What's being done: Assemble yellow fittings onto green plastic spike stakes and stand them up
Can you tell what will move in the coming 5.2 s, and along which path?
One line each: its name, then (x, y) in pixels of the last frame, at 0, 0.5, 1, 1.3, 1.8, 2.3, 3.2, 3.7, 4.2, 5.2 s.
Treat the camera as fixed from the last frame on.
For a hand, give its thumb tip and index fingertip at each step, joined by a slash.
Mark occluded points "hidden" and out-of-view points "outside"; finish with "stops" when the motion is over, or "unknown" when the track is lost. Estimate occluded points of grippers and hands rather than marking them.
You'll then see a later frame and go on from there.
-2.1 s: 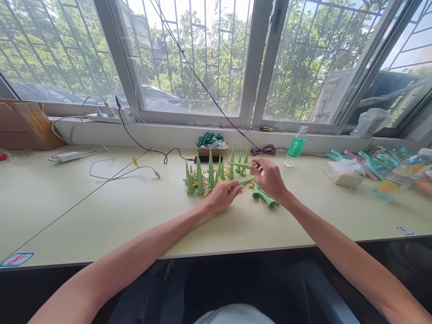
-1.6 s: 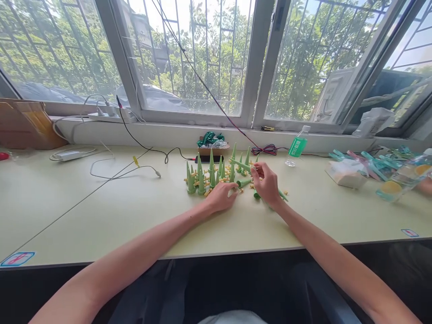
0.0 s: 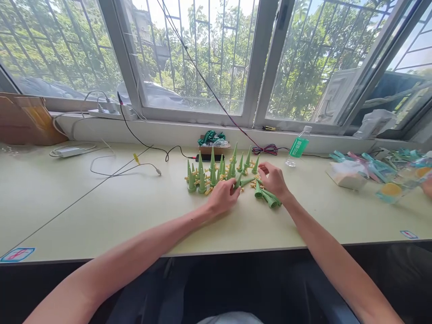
green plastic spike stake: (238, 183) (239, 184) (239, 185) (240, 186) (240, 186) (240, 186) (238, 184) (232, 179) stops
small yellow fitting: hidden hidden hidden hidden hidden hidden (253, 175) (242, 177) (236, 179) (238, 181)
left hand: (240, 188)/(233, 194) (240, 191)/(236, 196) (241, 191)/(236, 196) (242, 192)/(237, 196) (242, 192)/(236, 197) (242, 193)/(237, 197) (240, 190)/(235, 195) (236, 183)/(236, 186) (234, 181)/(232, 184) (234, 182)/(232, 185)
right hand: (260, 170)/(257, 169) (260, 177)/(255, 176) (254, 181)/(254, 181) (253, 181)/(253, 182) (253, 181)/(253, 181) (253, 182)/(252, 182) (253, 176)/(252, 176) (244, 178)/(243, 179) (241, 180)/(236, 182) (240, 182)/(237, 181)

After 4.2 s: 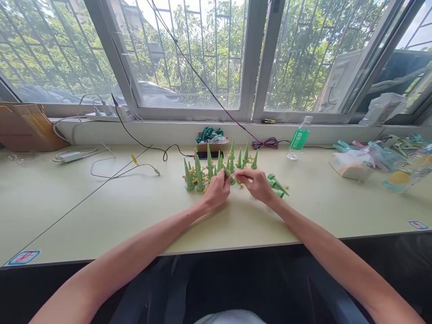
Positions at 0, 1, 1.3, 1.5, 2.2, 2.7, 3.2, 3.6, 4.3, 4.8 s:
left hand: (232, 177)/(230, 181) (231, 179)/(230, 182) (230, 179)/(229, 183) (230, 181)/(231, 184) (227, 182)/(224, 186) (231, 183)/(227, 186) (232, 187)/(230, 185) (230, 184)/(233, 180) (231, 174)/(235, 195) (239, 186)/(232, 189)

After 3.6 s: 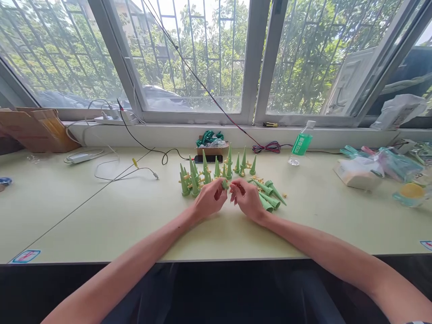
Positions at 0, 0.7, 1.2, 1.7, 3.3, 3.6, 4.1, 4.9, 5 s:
left hand: (225, 191)/(228, 187) (225, 182)/(230, 203) (233, 194)/(227, 196) (233, 190)/(226, 197) (234, 192)/(229, 194) (233, 191)/(231, 192) (229, 183)/(227, 181) (231, 191)/(226, 195) (232, 191)/(226, 194)

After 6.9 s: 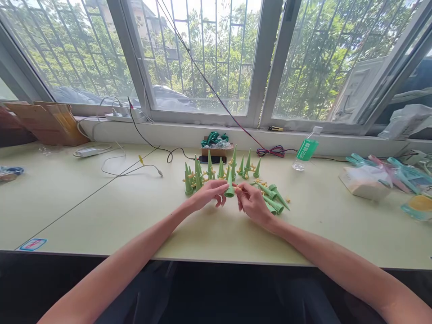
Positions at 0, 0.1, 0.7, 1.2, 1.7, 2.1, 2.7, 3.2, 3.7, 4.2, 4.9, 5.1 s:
left hand: (230, 186)/(234, 192) (231, 187)/(236, 189) (234, 190)/(237, 191) (232, 189)/(233, 185) (230, 183)/(233, 203) (236, 195)/(229, 200) (237, 191)/(232, 194) (228, 179)/(236, 202) (233, 191)/(235, 195) (236, 189)/(232, 188) (230, 182)/(234, 205) (230, 183)/(235, 202)
right hand: (236, 189)/(237, 196) (236, 188)/(237, 196) (238, 186)/(242, 198) (240, 183)/(244, 194) (239, 185)/(242, 195) (240, 184)/(244, 195) (242, 183)/(245, 193) (239, 187)/(241, 195) (239, 185)/(245, 196) (242, 182)/(244, 193) (239, 187)/(242, 196) (239, 187)/(242, 196)

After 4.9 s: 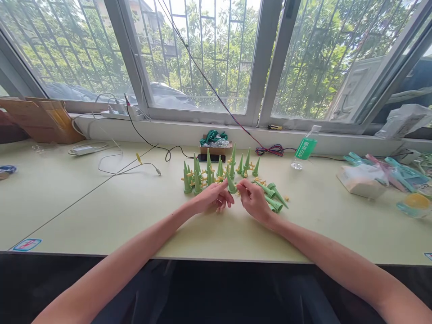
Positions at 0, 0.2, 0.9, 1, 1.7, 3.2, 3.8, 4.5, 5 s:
left hand: (229, 180)/(233, 204) (230, 182)/(234, 201) (237, 192)/(233, 187) (236, 188)/(233, 192) (229, 179)/(237, 199) (232, 182)/(234, 200) (237, 193)/(234, 191) (227, 177)/(239, 206) (234, 193)/(236, 196)

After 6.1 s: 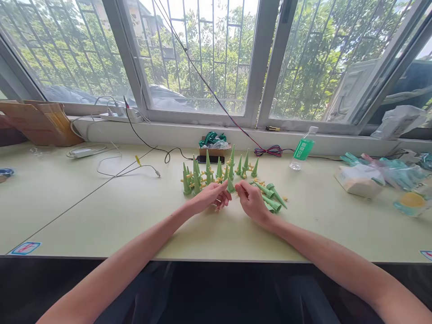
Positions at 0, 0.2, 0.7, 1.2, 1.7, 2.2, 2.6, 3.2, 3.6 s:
green plastic spike stake: (230, 185) (231, 189) (232, 195) (232, 193) stops
left hand: (229, 181)/(230, 201) (230, 184)/(230, 202) (233, 195)/(225, 196) (235, 194)/(232, 188) (232, 187)/(235, 179) (232, 188)/(233, 185) (232, 188)/(233, 188) (232, 189)/(232, 187) (235, 189)/(233, 188)

